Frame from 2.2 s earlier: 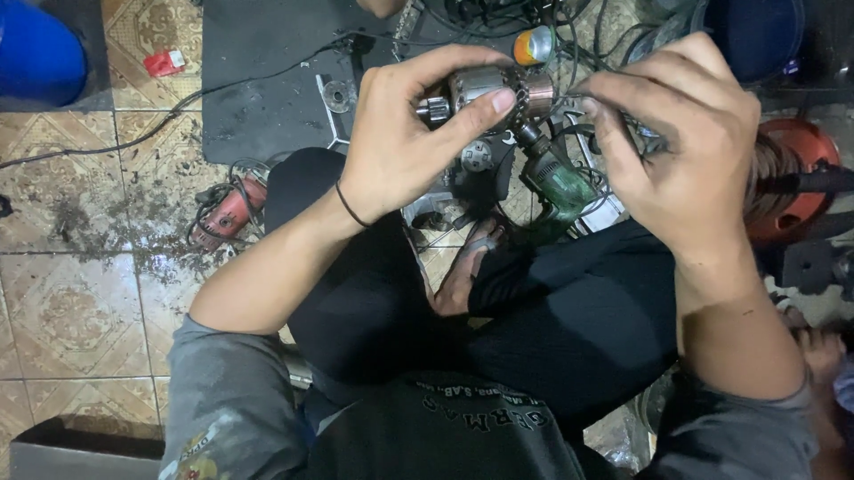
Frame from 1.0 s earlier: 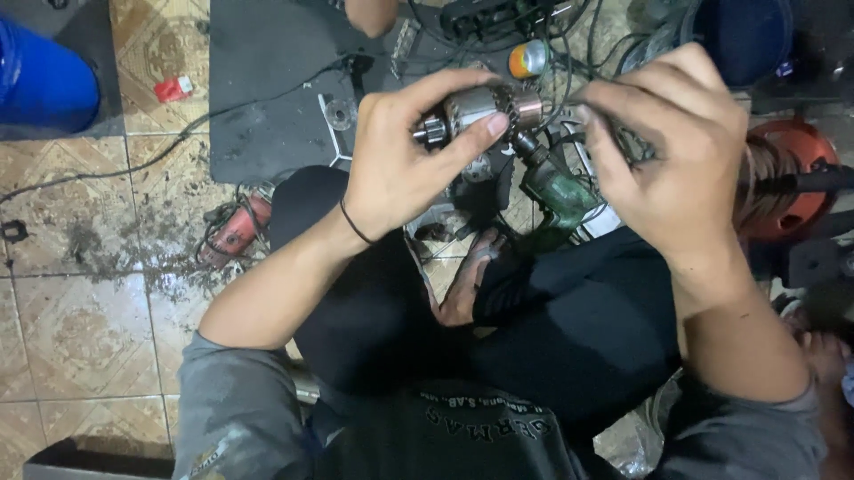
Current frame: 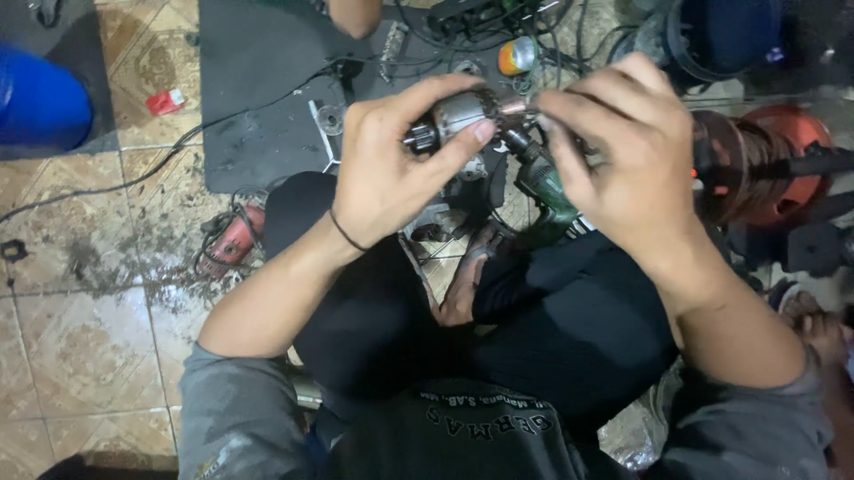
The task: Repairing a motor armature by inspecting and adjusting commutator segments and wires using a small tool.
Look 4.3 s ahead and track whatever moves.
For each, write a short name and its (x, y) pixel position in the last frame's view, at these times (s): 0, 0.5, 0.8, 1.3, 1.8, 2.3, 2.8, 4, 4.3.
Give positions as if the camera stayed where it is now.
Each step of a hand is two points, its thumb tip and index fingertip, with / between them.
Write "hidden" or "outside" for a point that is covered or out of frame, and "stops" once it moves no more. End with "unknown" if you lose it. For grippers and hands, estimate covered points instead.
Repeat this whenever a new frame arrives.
small thin metal scraping tool: (531, 111) (524, 111) (545, 97) (552, 94) (553, 95) (547, 107) (539, 115) (553, 102) (546, 108)
left hand: (487, 125)/(481, 88) (486, 126)/(477, 87) (477, 123)/(472, 82) (473, 116)/(466, 75) (488, 129)/(481, 80) (491, 140)/(489, 86) (493, 139)/(486, 88) stops
right hand: (545, 109)/(539, 101) (531, 121)/(532, 104) (557, 101)/(553, 91) (567, 98)/(568, 88) (566, 102)/(562, 92) (559, 108)/(562, 100) (551, 116)/(549, 106) (567, 103)/(571, 95) (558, 117)/(554, 103)

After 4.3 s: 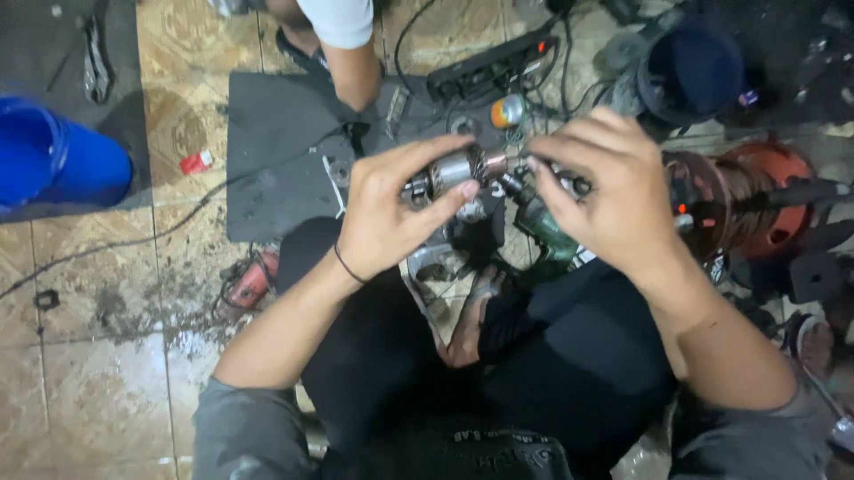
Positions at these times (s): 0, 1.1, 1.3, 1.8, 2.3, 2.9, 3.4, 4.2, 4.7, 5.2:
small thin metal scraping tool: (519, 156) (519, 162) (517, 162) (516, 162) (528, 159) (529, 159) (527, 159) (539, 161) (544, 158) (524, 165)
left hand: (476, 187)/(470, 142) (475, 195)/(467, 149) (477, 194)/(469, 148) (478, 192)/(469, 148) (482, 202)/(477, 149) (478, 198)/(474, 148) (477, 203)/(472, 151) (482, 207)/(483, 158) stops
right hand: (530, 163)/(526, 152) (526, 161)/(529, 152) (527, 163)/(528, 154) (525, 161)/(524, 151) (536, 156)/(540, 149) (539, 158)/(541, 151) (536, 155)/(538, 150) (542, 157)/(551, 153) (547, 154)/(559, 149) (529, 161)/(537, 157)

